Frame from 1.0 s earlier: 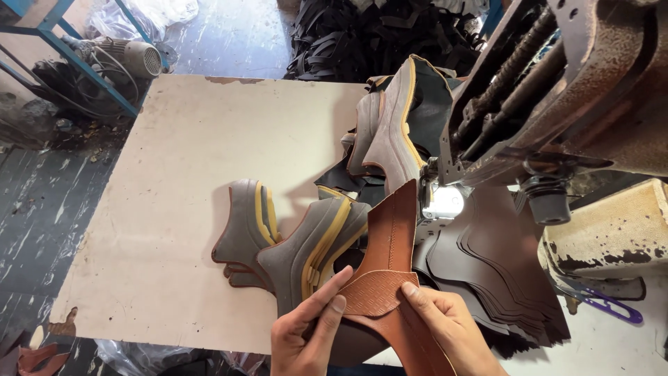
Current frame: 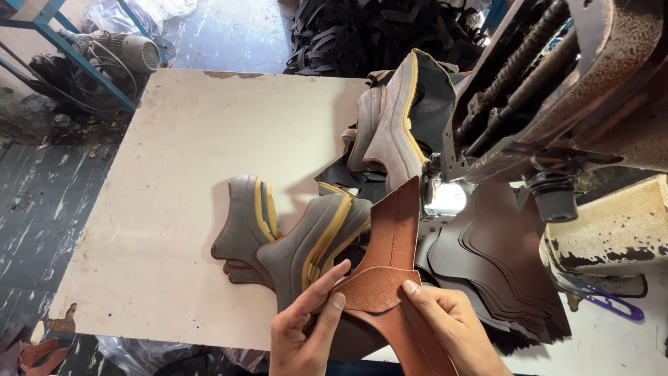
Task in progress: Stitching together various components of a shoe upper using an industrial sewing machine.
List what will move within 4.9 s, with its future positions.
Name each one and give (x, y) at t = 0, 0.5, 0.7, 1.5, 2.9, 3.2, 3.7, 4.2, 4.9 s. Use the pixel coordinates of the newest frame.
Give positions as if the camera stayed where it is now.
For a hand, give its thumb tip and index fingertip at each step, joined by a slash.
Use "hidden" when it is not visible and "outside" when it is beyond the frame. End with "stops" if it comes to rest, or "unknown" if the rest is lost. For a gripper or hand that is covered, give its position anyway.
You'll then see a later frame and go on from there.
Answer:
grey shoe upper with yellow trim and tan underside: (388, 284) (388, 285) (388, 285) (392, 294) (395, 293) (306, 233) (365, 258) (382, 272) (395, 272)
left hand: (341, 304)/(346, 268) (340, 302)/(346, 272) (339, 302)/(345, 271) (367, 326)/(373, 271) (372, 314)/(386, 297) (281, 306)/(283, 273) (340, 284)/(343, 268) (340, 270)/(368, 263) (368, 293)/(372, 290)
right hand: (414, 288)/(399, 315) (410, 287)/(405, 319) (409, 289)/(408, 321) (418, 293)/(416, 324) (413, 293)/(413, 324) (454, 274)/(438, 268) (394, 288)/(386, 292) (416, 281)/(400, 282) (428, 285)/(406, 283)

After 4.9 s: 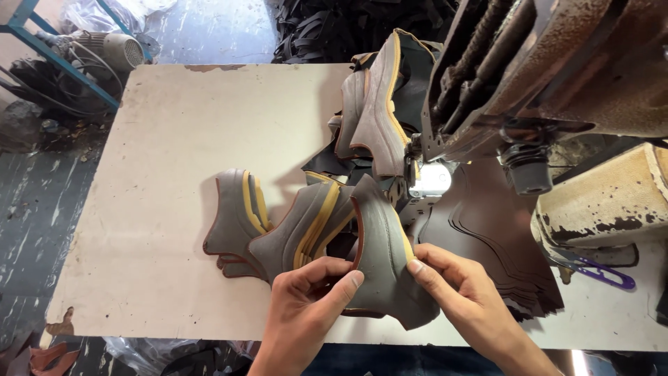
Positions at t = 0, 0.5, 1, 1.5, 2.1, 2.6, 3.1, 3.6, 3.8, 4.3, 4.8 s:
grey shoe upper with yellow trim and tan underside: (384, 259) (387, 285) (389, 269) (385, 253) (401, 218) (390, 175) (374, 150) (369, 154) stops
grey shoe upper with yellow trim: (289, 232) (289, 232) (289, 232) (289, 232) (289, 232) (289, 232) (289, 232) (290, 242) (288, 237) (374, 258) (396, 260)
dark brown lining piece: (491, 207) (491, 207) (491, 207) (491, 207) (491, 207) (491, 207) (491, 207) (519, 211) (476, 224) hidden hidden
left hand: (355, 282)/(359, 279) (372, 235)/(394, 217) (403, 216)/(410, 196) (393, 184)/(401, 172) (400, 204)/(404, 165) (405, 219)/(402, 173) (404, 178)/(394, 164) (295, 250)/(274, 239) (290, 239)/(286, 231) (362, 238)/(379, 248) (402, 236)/(414, 194)
right hand: (416, 270)/(395, 270) (433, 309)/(414, 291) (403, 292)/(397, 291) (407, 269)/(401, 272) (438, 226)/(428, 224) (422, 239)/(413, 239) (531, 204)/(537, 187) (564, 216)/(566, 207) (522, 248)/(523, 229) (408, 287)/(399, 276) (402, 313)/(400, 304)

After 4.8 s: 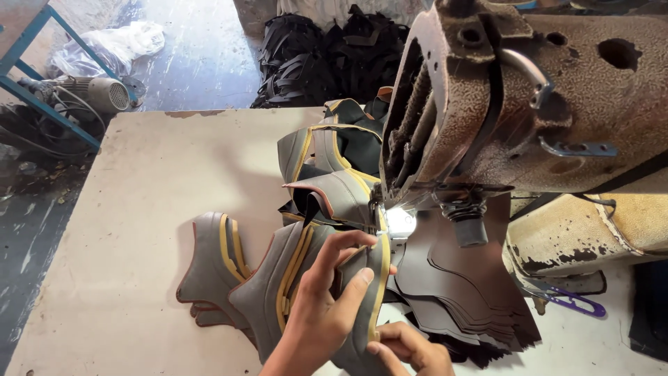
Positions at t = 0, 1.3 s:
grey shoe upper with yellow trim: (362, 303) (353, 232)
left hand: (362, 283)/(370, 244) (361, 243)/(330, 186)
right hand: (375, 352)/(373, 343) (396, 287)/(389, 281)

